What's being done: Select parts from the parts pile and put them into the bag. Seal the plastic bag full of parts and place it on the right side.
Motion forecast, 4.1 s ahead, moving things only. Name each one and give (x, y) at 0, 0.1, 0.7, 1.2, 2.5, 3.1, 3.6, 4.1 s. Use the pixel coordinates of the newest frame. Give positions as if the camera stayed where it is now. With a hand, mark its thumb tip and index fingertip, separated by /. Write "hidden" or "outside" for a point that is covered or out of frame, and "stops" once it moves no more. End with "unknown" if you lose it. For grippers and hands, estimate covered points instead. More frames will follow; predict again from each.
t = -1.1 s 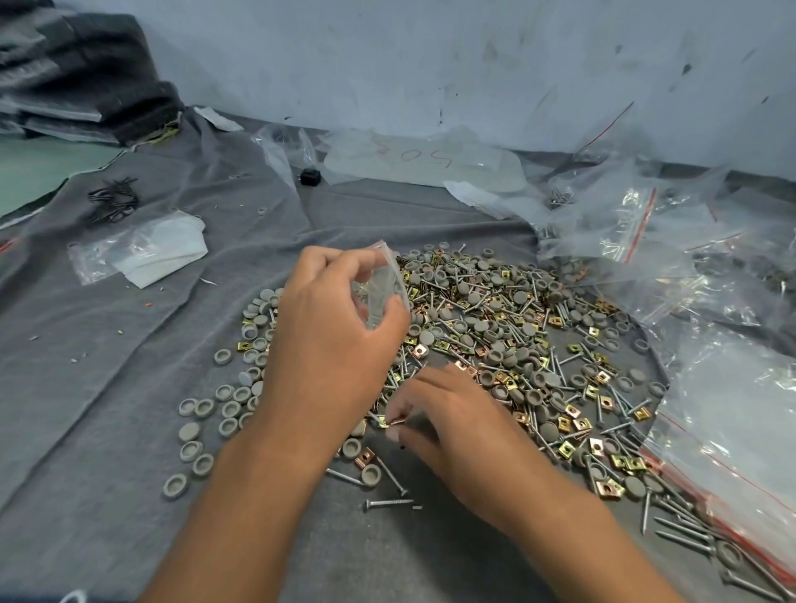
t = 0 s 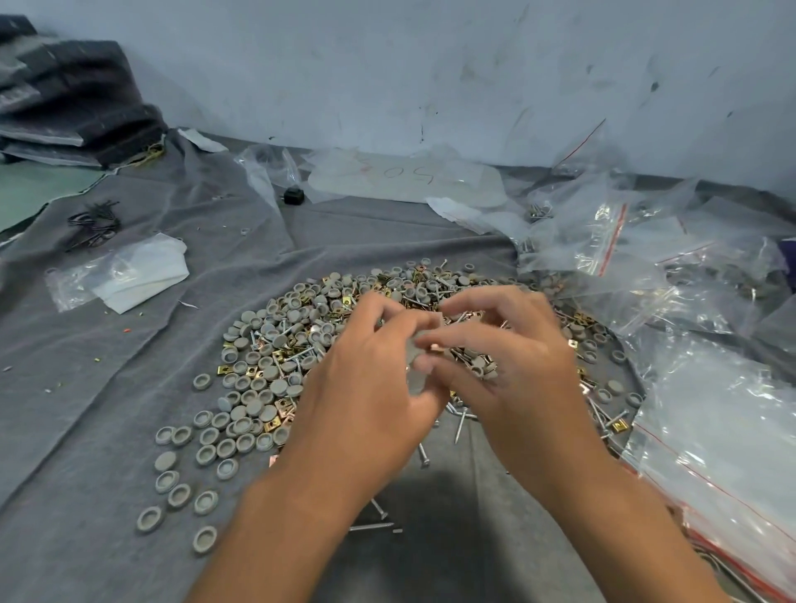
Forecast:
small clear zip bag of parts: (417, 370) (420, 369) (487, 393) (471, 391) (480, 393) (474, 388) (468, 397) (476, 374)
left hand: (443, 366)/(443, 321) (445, 366)/(447, 326) (446, 341)/(438, 309) (467, 355)/(449, 305) (442, 353)/(414, 306) (460, 353)/(409, 317) (474, 358)/(416, 334) (433, 316)/(415, 269)
right hand: (421, 349)/(425, 332) (425, 351)/(427, 331) (519, 313)/(530, 293) (502, 336)/(531, 316) (490, 346)/(525, 305) (510, 362)/(548, 324) (474, 362)/(495, 313) (470, 319)/(480, 291)

